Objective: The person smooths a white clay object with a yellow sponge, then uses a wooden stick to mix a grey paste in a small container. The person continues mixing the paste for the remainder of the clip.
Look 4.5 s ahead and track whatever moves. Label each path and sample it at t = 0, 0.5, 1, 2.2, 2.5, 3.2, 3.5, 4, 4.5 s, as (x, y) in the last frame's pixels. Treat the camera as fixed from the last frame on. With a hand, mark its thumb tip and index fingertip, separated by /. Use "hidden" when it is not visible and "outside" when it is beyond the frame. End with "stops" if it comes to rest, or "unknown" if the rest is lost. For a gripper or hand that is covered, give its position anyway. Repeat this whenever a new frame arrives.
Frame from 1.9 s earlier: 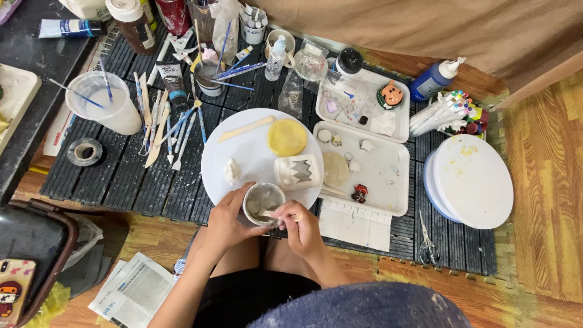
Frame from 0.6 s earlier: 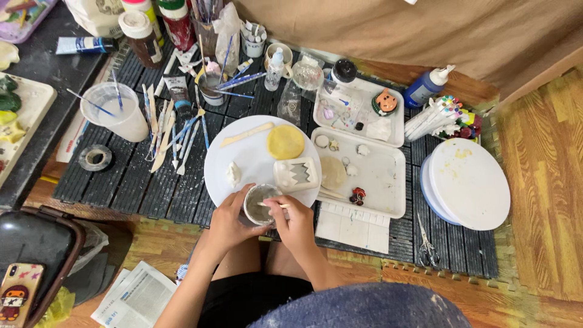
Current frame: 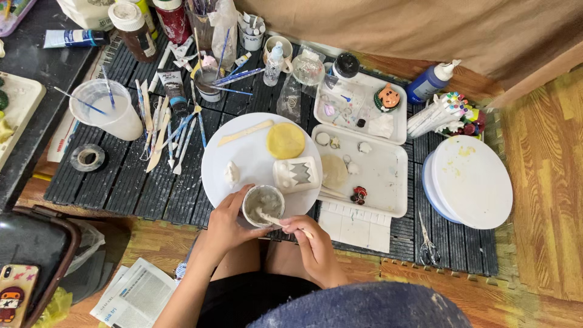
wooden mixing stick: (284, 224) (303, 222) (309, 223) (299, 233) (294, 231) (290, 210) (288, 220) (298, 211) (292, 217)
right hand: (299, 230)/(289, 230) (326, 220)/(313, 220) (342, 221)/(329, 221) (318, 236)/(307, 239) (318, 232)/(303, 234) (299, 223)/(298, 223) (300, 217)/(296, 224) (320, 209)/(311, 211) (304, 213)/(299, 214)

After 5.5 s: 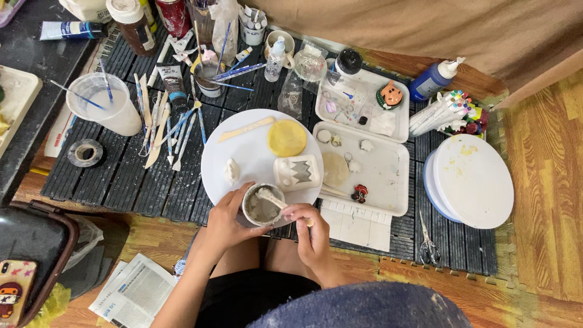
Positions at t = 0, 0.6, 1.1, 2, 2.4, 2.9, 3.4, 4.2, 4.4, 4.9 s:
wooden mixing stick: (281, 205) (281, 210) (296, 212) (284, 203) (287, 219) (287, 206) (293, 211) (281, 202) (264, 200) (266, 198)
left hand: (270, 225)/(253, 183) (268, 225)/(251, 182) (269, 226)/(252, 183) (269, 226)/(251, 183) (268, 225)/(252, 182) (266, 227)/(251, 182) (267, 225)/(252, 183) (264, 226)/(250, 181) stops
right hand: (300, 218)/(294, 217) (299, 211)/(295, 213) (319, 217)/(310, 213) (291, 206)/(291, 203) (300, 206)/(290, 215) (301, 206)/(294, 210) (306, 209)/(298, 216) (282, 204)/(276, 200) (268, 207)/(263, 207) (284, 201)/(277, 207)

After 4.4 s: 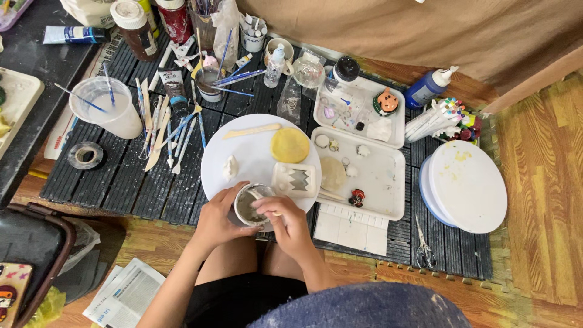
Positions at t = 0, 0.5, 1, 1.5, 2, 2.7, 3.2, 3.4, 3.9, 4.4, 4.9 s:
wooden mixing stick: (264, 201) (266, 200) (271, 205) (271, 213) (268, 227) (276, 224) (292, 216) (288, 207) (272, 221) (274, 220) (266, 221)
right hand: (269, 209)/(264, 208) (284, 203)/(277, 209) (288, 204)/(284, 210) (275, 223)/(272, 222) (271, 247)/(270, 242) (293, 229)/(286, 237) (315, 216)/(299, 221) (304, 211)/(296, 217) (284, 226)/(282, 235) (290, 221)/(287, 234) (272, 233)/(277, 240)

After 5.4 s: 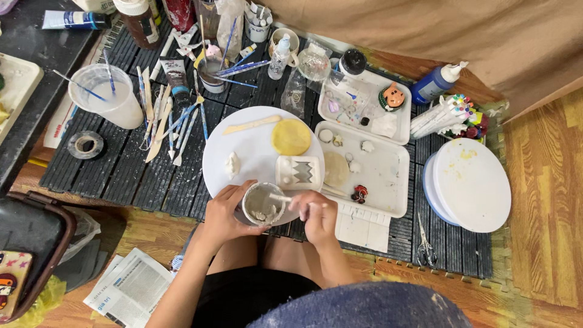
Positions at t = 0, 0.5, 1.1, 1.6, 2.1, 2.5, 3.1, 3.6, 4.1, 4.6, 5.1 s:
wooden mixing stick: (291, 200) (287, 209) (286, 214) (291, 214) (300, 206) (295, 217) (319, 219) (287, 210) (286, 224) (287, 222) (290, 219)
right hand: (318, 200)/(303, 211) (308, 196)/(298, 215) (305, 202)/(287, 220) (324, 207)/(302, 219) (309, 205)/(307, 204) (300, 216)/(300, 213) (340, 222)/(330, 221) (289, 215)/(287, 216) (287, 226)/(285, 228) (289, 220)/(287, 226) (296, 217)/(292, 220)

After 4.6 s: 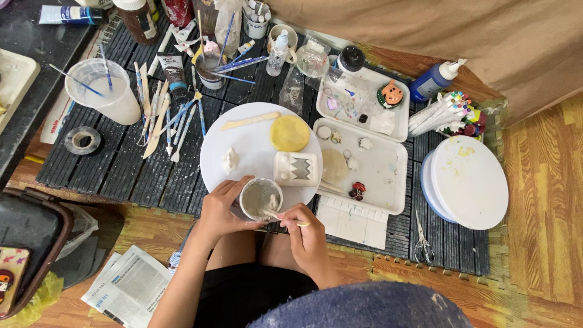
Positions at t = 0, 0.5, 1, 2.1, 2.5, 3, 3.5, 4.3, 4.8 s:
wooden mixing stick: (285, 219) (288, 216) (292, 212) (284, 217) (290, 210) (289, 209) (292, 202) (278, 209) (306, 194)
right hand: (286, 217)/(285, 223) (294, 214)/(290, 217) (296, 215)/(292, 216) (288, 215)/(287, 224) (300, 203)/(291, 212) (296, 204)/(290, 211) (299, 188)/(298, 197) (280, 193)/(273, 208) (321, 183)/(311, 191)

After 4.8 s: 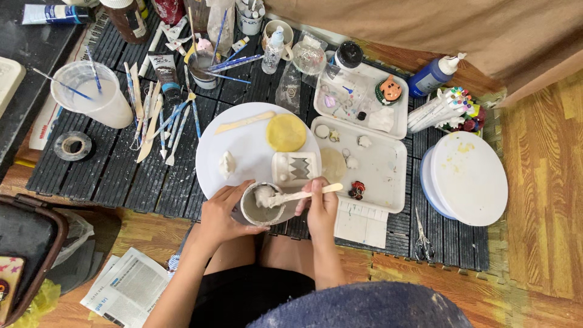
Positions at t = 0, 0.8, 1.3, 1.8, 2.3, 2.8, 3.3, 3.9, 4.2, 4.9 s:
wooden mixing stick: (303, 194) (295, 206) (262, 202) (296, 199) (290, 225) (287, 222) (286, 206) (300, 217) (303, 221) (314, 227)
right hand: (318, 183)/(308, 190) (298, 198)/(295, 203) (259, 207)/(264, 204) (302, 187)/(291, 196) (302, 225)/(292, 233) (301, 223)/(284, 229) (302, 194)/(288, 208) (309, 216)/(299, 216) (312, 223)/(305, 221) (328, 231)/(321, 231)

